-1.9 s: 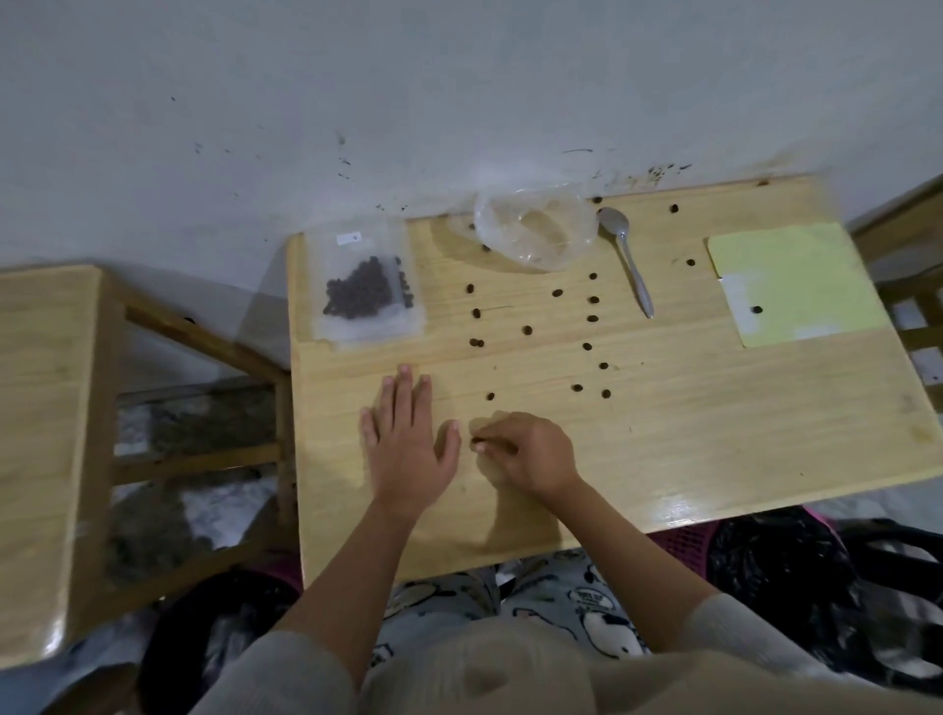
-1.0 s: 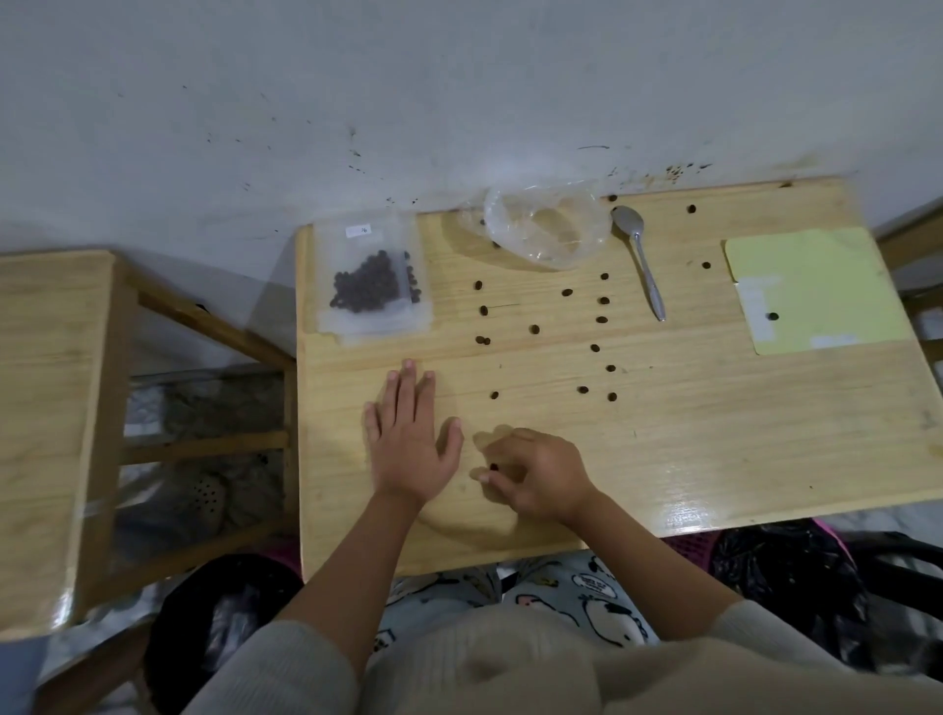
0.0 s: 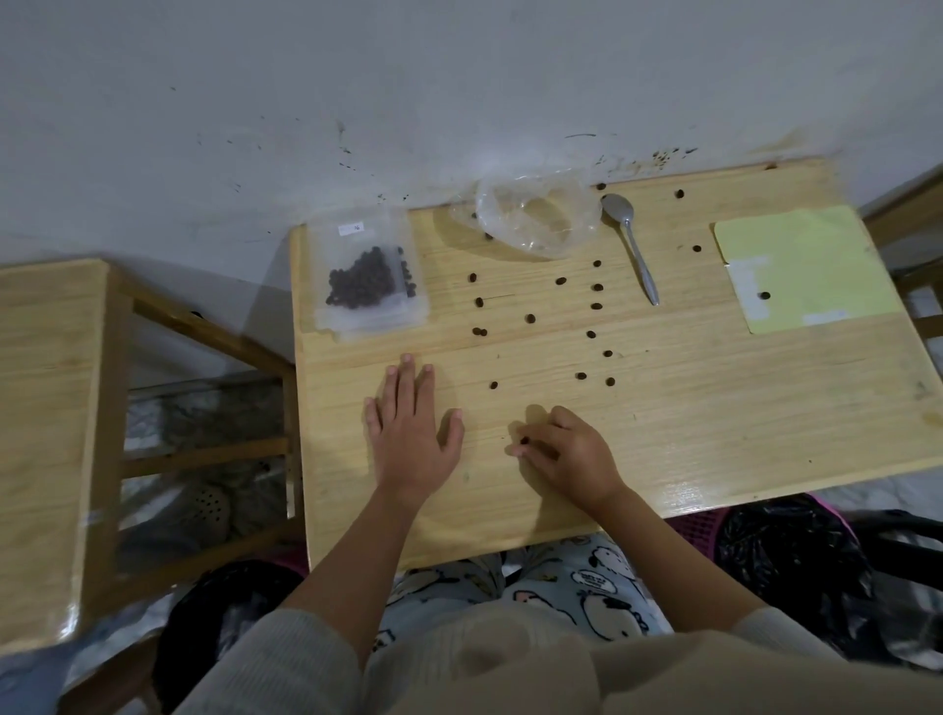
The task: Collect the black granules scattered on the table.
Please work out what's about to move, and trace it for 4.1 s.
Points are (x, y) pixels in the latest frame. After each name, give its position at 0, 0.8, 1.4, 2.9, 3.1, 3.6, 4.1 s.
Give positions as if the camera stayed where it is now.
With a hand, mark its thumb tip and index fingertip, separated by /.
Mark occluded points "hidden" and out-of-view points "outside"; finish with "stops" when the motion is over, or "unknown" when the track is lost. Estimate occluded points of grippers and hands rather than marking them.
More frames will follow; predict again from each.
right hand: (514, 445)/(520, 431) (503, 383)/(509, 393) (521, 343)/(519, 363) (488, 325)/(499, 330) (508, 315)/(507, 330) (514, 353)/(526, 361) (510, 343)/(502, 360)

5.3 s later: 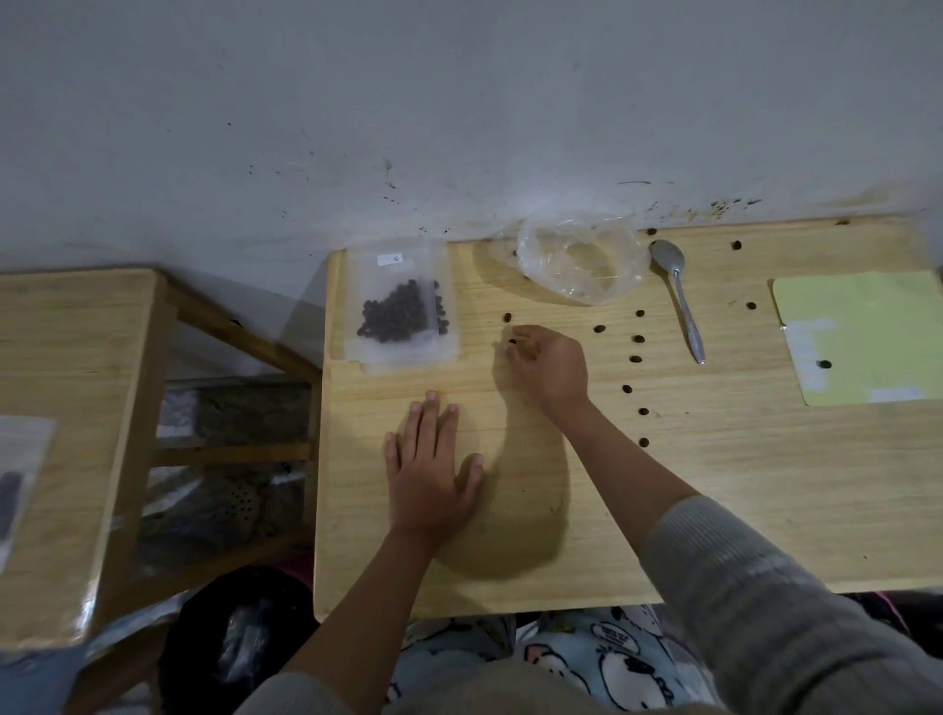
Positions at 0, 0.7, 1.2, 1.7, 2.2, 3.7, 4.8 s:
left hand: (474, 458)/(450, 413) (476, 458)/(450, 413) (478, 457)/(450, 412) (498, 440)/(473, 404) (584, 412)/(541, 362) stops
right hand: (508, 342)/(514, 335) (525, 312)/(516, 328) (508, 317)/(506, 317) (593, 362)/(593, 366) (603, 328)/(607, 317) (646, 318)/(647, 338) (684, 353)/(682, 364)

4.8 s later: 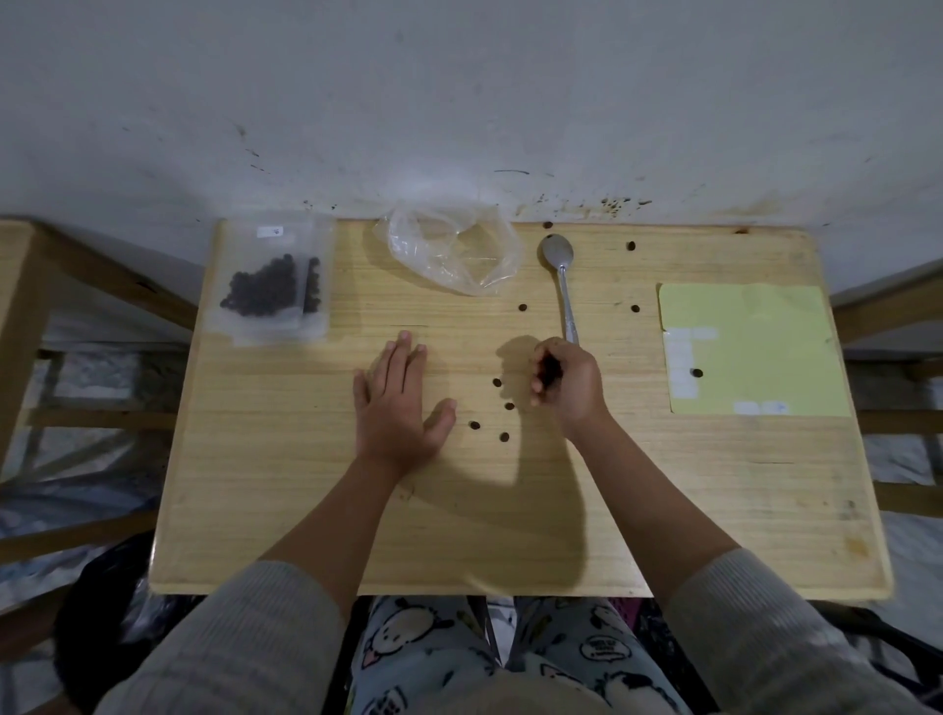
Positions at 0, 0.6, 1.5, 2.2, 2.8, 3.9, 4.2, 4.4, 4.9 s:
right hand: (549, 351)/(538, 362) (490, 382)/(495, 379) (499, 408)/(503, 397) (534, 388)/(528, 408) (490, 440)/(500, 425) (523, 398)/(524, 418) (494, 400)/(514, 437) (465, 428)/(473, 419) (540, 384)/(538, 402)

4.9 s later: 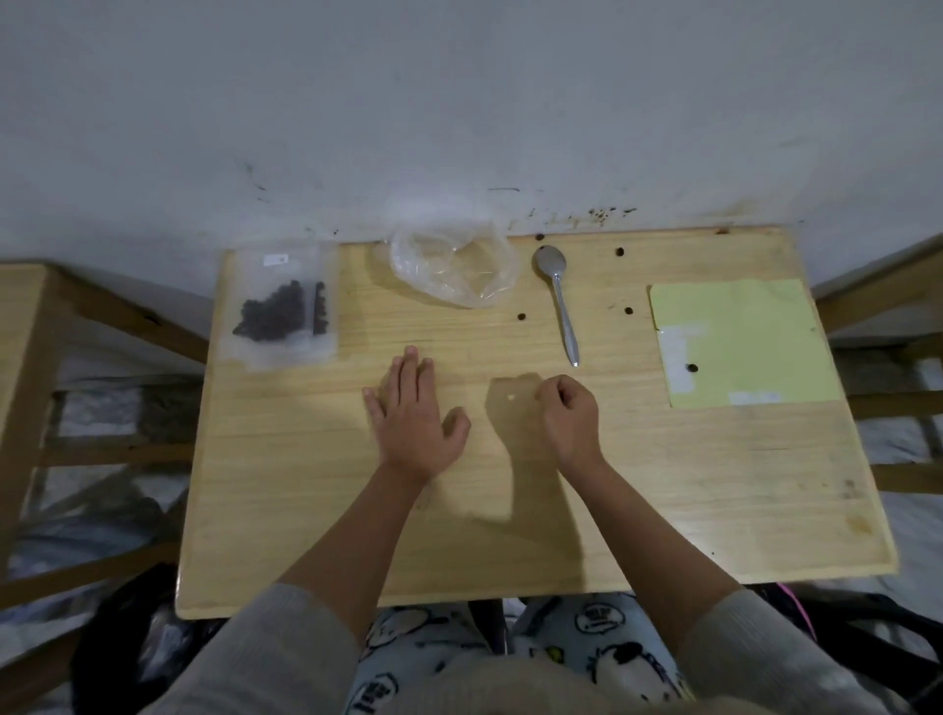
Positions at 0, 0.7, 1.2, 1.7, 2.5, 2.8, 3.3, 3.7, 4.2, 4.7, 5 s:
black granule: (619, 252) (619, 252) (619, 252) (619, 252) (619, 252) (619, 252) (619, 252) (619, 252) (619, 252) (619, 252) (622, 360)
left hand: (462, 412)/(426, 366) (556, 373)/(514, 342) stops
right hand: (544, 388)/(543, 405) (625, 308)/(627, 307) (661, 269)/(654, 292) (631, 238)/(622, 266) (608, 239)/(617, 244) (613, 244)/(624, 264) (643, 240)/(658, 272) (635, 246)/(638, 279) (634, 250)/(657, 289) (650, 330)/(649, 343) (637, 354)/(635, 349)

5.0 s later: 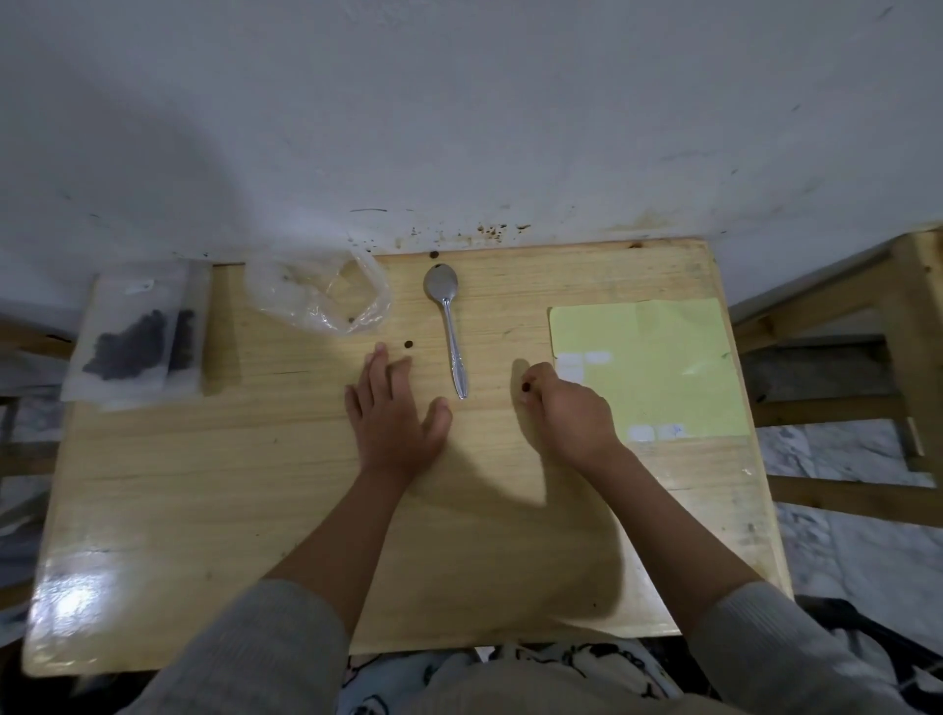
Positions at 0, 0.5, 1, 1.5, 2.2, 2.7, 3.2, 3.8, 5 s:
left hand: (441, 405)/(405, 368) (441, 405)/(406, 367) (439, 403)/(406, 368) (439, 403)/(405, 367) (439, 403)/(405, 366) (392, 400)/(352, 372) stops
right hand: (530, 386)/(533, 377) (592, 369)/(601, 387) (614, 386)/(604, 428) (585, 396)/(588, 395) (509, 347)/(506, 380) (406, 340)/(408, 337) (447, 303)/(446, 324) (430, 259)/(433, 278) (457, 285)/(452, 287)

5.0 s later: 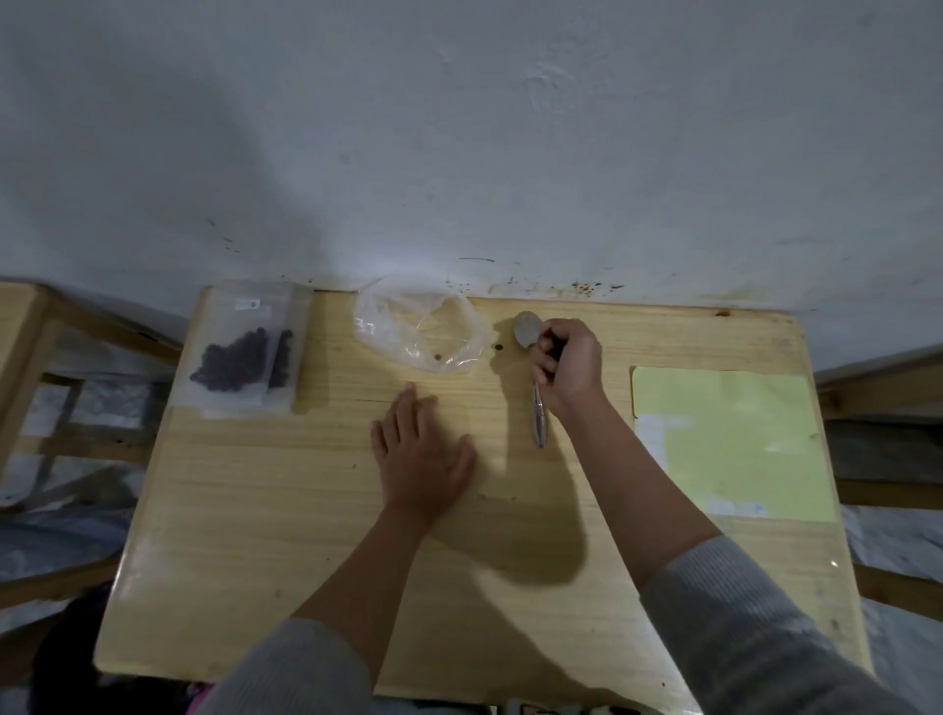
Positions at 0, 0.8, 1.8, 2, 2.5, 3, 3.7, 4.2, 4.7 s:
clear plastic bag: (423, 326) (423, 326) (423, 326) (423, 326) (437, 356) (666, 607) outside outside outside
black granule: (498, 346) (516, 358) hidden hidden hidden hidden hidden hidden hidden
left hand: (469, 440)/(430, 408) (468, 444)/(431, 408) (416, 385)/(371, 349) (404, 344)/(370, 300) (419, 366)/(398, 310) (626, 598)/(649, 509) outside outside outside
right hand: (551, 338)/(549, 340) (513, 356)/(522, 359) (506, 355)/(492, 379) (495, 337)/(493, 377) (505, 357)/(498, 414) (765, 673)/outside outside outside outside

